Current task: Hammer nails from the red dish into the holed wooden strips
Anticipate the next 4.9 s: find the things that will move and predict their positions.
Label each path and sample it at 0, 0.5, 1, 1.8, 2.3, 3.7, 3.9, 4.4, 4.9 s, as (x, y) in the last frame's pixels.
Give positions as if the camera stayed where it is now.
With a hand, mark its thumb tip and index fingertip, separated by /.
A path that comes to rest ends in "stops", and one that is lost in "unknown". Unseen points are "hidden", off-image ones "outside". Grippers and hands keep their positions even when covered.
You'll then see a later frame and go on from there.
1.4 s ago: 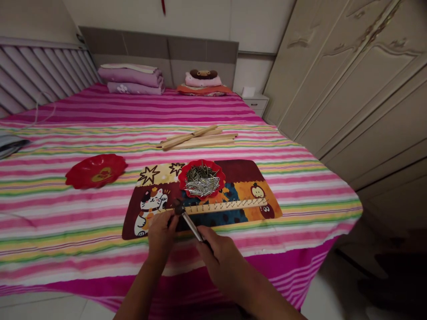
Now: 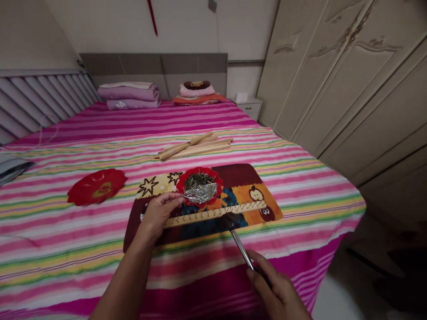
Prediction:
claw hammer: (240, 246) (237, 248) (234, 247) (186, 235) (220, 248) (251, 246) (250, 246) (244, 247) (234, 247)
wooden strip studded with nails: (208, 214) (208, 214) (207, 215) (208, 214) (202, 214) (231, 211) stops
metal nail: (182, 197) (166, 218) (170, 221) (171, 223) hidden hidden hidden hidden hidden
metal nail: hidden hidden hidden hidden hidden hidden (179, 197) (184, 218) (187, 219)
left hand: (184, 198)/(181, 197) (166, 219)/(165, 218) (169, 221)/(169, 221) (170, 226)/(170, 224) (159, 230)/(159, 225) (192, 192)/(193, 193) (181, 199)/(179, 197) (185, 219)/(184, 219) (186, 221)/(186, 220)
right hand: (248, 267)/(239, 251) (246, 270)/(238, 253) (242, 268)/(233, 254) (195, 252)/(187, 247) (229, 269)/(217, 257) (261, 268)/(250, 249) (257, 267)/(249, 251) (252, 269)/(244, 253) (240, 265)/(232, 250)

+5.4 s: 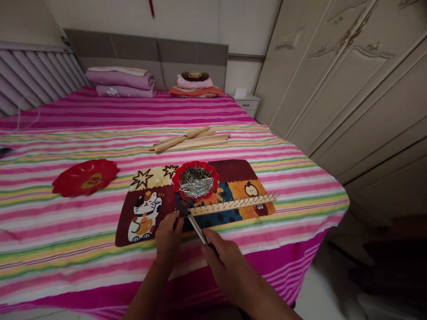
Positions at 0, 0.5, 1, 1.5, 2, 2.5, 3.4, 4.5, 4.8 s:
claw hammer: (197, 229) (243, 237) (245, 237) (240, 240) (239, 242) (236, 244) (234, 244) (214, 248) (227, 259)
metal nail: hidden hidden hidden (184, 201) (173, 225) (172, 222) (174, 213) hidden hidden
left hand: (181, 217)/(182, 215) (182, 199)/(182, 197) (194, 188)/(194, 191) (186, 200)/(184, 201) (170, 228)/(170, 221) (171, 223)/(168, 217) (174, 215)/(175, 215) (178, 216)/(176, 214) (178, 218)/(175, 210)
right hand: (206, 246)/(196, 238) (250, 257)/(240, 241) (254, 257)/(244, 239) (247, 262)/(239, 243) (246, 261)/(238, 246) (244, 263)/(236, 247) (242, 262)/(235, 248) (225, 268)/(212, 250) (243, 278)/(230, 262)

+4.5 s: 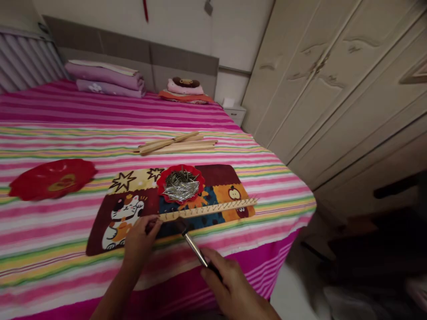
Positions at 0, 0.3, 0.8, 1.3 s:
claw hammer: (195, 250) (208, 262) (222, 270) (228, 261)
right hand: (205, 269)/(194, 252) (223, 280)/(211, 265) (236, 278)/(230, 272) (240, 265)/(235, 259)

